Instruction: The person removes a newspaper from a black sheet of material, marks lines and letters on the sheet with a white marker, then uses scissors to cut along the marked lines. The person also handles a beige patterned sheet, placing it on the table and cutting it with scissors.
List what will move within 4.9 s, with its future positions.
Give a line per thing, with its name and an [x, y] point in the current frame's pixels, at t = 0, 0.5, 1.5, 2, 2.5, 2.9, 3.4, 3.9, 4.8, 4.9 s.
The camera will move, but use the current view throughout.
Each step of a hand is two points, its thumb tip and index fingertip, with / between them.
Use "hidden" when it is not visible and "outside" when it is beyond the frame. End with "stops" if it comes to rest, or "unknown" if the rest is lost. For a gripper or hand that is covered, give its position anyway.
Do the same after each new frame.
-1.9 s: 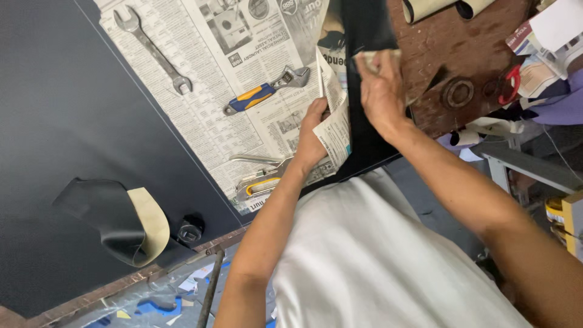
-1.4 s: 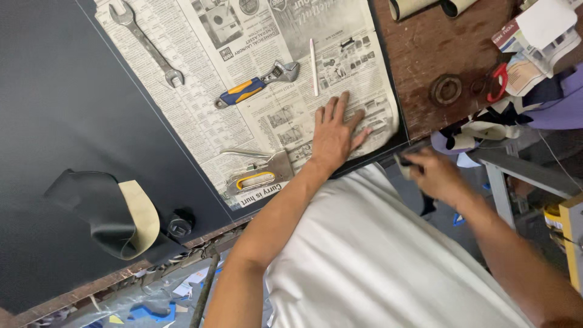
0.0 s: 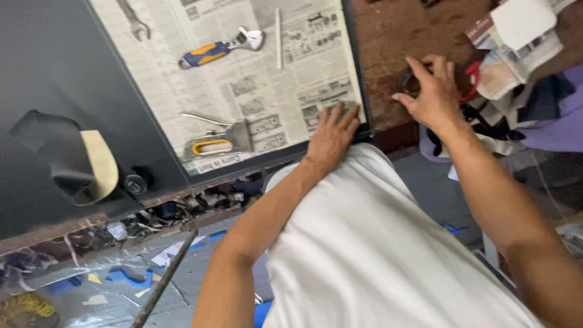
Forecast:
newspaper pattern sheet: [237, 64] [242, 65] [241, 49] [241, 49] [241, 49] [241, 49] [241, 49] [241, 49] [207, 21] [216, 22]
rusty metal ring weight: [412, 82] [394, 72] [344, 87] [376, 63] [429, 21] [442, 22] [462, 25] stops
metal staple gun with yellow grip: [217, 143] [217, 143] [213, 138] [213, 137] [292, 90] [383, 31] [389, 34] stops
blue and yellow adjustable wrench: [220, 49] [220, 49] [220, 49] [220, 49] [220, 49] [220, 49] [220, 35] [199, 57] [214, 71] [204, 64]
left hand: [347, 137]/[356, 118] [358, 128]/[360, 110] [268, 130]/[235, 122] [253, 133]/[230, 122] [327, 118]/[329, 95] [389, 86]/[411, 62] [231, 49]/[212, 21] [234, 52]/[226, 34] [222, 70]/[214, 57] [210, 75]/[203, 66]
right hand: [395, 99]/[409, 59] [383, 89]/[386, 49] [346, 107]/[333, 65] [370, 80]/[370, 38] [420, 46]/outside [434, 42]/outside outside outside [252, 10]/[248, 5] [282, 14]/[275, 5]

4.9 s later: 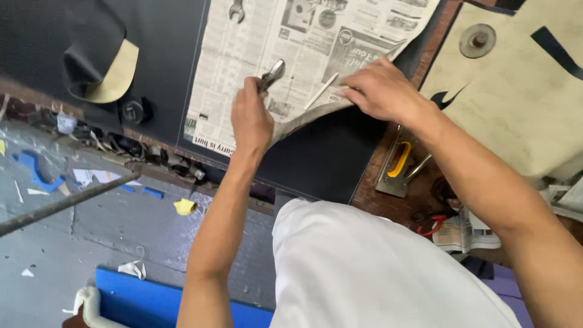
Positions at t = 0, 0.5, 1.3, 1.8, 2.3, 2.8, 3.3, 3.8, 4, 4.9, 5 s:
newspaper pattern sheet: [291, 55] [294, 69] [301, 71] [296, 73] [246, 41] outside [118, 2] [126, 20] [124, 19] [148, 34] [148, 35]
blue and yellow adjustable wrench: [264, 84] [414, 172] [421, 171] stops
white marker pen: [321, 91] [321, 91] [296, 18] outside [351, 15] [464, 60] [296, 81] [299, 94] [319, 91] [231, 39] [228, 40]
steel open-ended spanner: [238, 7] [238, 7] [238, 7] [252, 1] [346, 25] [460, 55] [442, 91] stops
left hand: [262, 94]/[262, 85] [406, 179]/[408, 166] [201, 104]/[191, 94] [220, 87]/[202, 77] [120, 24]/[115, 19] [129, 8]/outside [199, 78]/[177, 27] [206, 94]/[192, 34] [206, 94]/[191, 33] [217, 92]/[204, 46] [217, 92]/[203, 45]
right hand: [343, 96]/[342, 85] [364, 84]/[359, 73] [296, 27]/[295, 28] outside/[260, 0] [483, 5]/[464, 14] [447, 65]/[430, 63] [290, 70]/[290, 61] [292, 84]/[293, 81] [304, 85]/[305, 84] [220, 36]/[222, 32] [215, 36]/[217, 33]

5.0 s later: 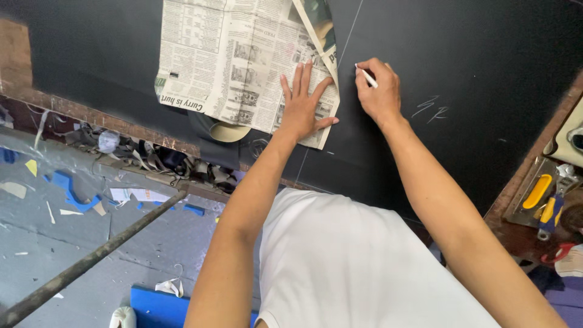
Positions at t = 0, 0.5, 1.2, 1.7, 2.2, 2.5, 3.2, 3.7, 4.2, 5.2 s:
newspaper pattern sheet: [248, 64] [239, 69] [268, 68] [321, 92] [333, 121] [332, 116] [334, 135] [338, 143] stops
white marker pen: [367, 76] [374, 77] [507, 158] outside [565, 122] [581, 113] [547, 155] [545, 154] [542, 158] [526, 158]
left hand: [336, 124]/[330, 79] [346, 98]/[330, 72] [350, 77]/[365, 34] [409, 103]/[411, 78] [408, 105]/[409, 82] [408, 105]/[408, 83] [414, 108]/[406, 89] stops
right hand: [357, 73]/[357, 69] [367, 77]/[367, 76] [493, 155]/[486, 150] [579, 146]/[573, 135] [557, 131]/[545, 123] [572, 119]/[564, 114] [537, 155]/[533, 145] [535, 154]/[530, 145] [534, 156]/[527, 147] [519, 154]/[513, 145]

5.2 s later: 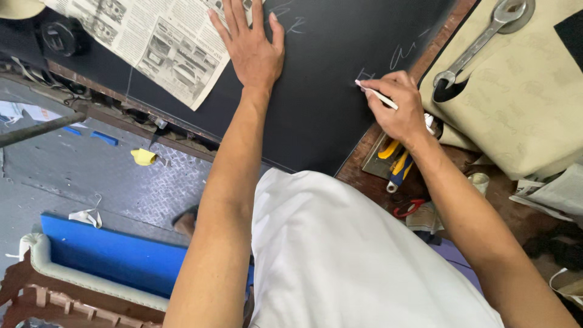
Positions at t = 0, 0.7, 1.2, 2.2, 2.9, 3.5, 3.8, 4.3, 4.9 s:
newspaper pattern sheet: [155, 36] outside outside outside outside outside outside outside outside
white marker pen: [377, 95] [424, 131] [196, 107] [176, 86] [186, 96] [191, 91] [209, 130] [267, 129] [236, 224]
left hand: [272, 16]/outside outside outside outside outside outside outside [208, 93]/[229, 87] outside
right hand: [371, 89]/[367, 78] [419, 121]/[418, 106] [189, 102]/[190, 88] [167, 81]/[165, 71] [178, 89]/[175, 79] [181, 89]/[181, 79] [198, 121]/[204, 110] [257, 117]/[262, 104] [179, 222]/[242, 179]

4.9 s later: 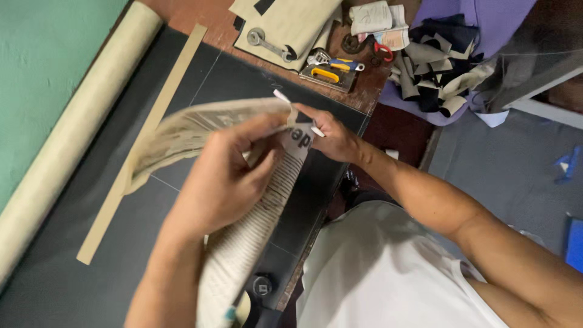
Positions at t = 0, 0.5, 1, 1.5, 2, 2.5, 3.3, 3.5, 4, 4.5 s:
newspaper pattern sheet: [241, 182] [223, 168] [282, 139] [282, 108] [269, 145] [275, 147] [280, 77] [293, 79] [289, 99] [293, 72]
white marker pen: [299, 113] [313, 140] hidden hidden hidden hidden hidden hidden hidden hidden
left hand: [276, 154]/[289, 120] [200, 48]/[207, 40] [244, 144]/[258, 136] [294, 138]/[296, 137] [293, 141]/[289, 144] [292, 119]/[299, 118] [299, 57]/[288, 71] [304, 62]/[283, 75] [326, 124]/[314, 126] [304, 72]/[278, 91]
right hand: [297, 139]/[280, 114] [295, 157]/[285, 142] [315, 87]/[305, 86] [294, 66]/[287, 76] [265, 110]/[267, 113] [255, 113]/[258, 123] [263, 26]/[255, 64] [261, 32]/[255, 70] [263, 41]/[260, 77] [267, 31]/[266, 65]

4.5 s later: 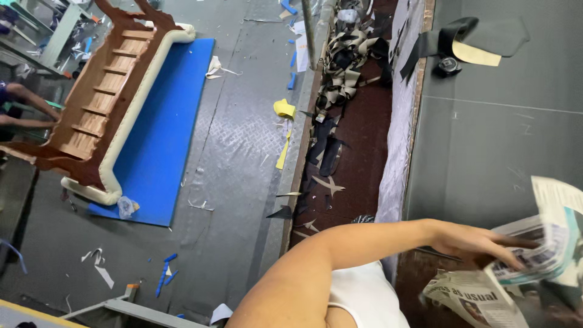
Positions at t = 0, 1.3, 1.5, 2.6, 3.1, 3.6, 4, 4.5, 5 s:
newspaper pattern sheet: [528, 269] outside outside [543, 311] outside outside outside outside outside
left hand: [519, 261]/[528, 247] outside outside outside [521, 310]/outside outside outside outside outside
right hand: outside/[573, 274] outside outside outside outside outside outside outside outside

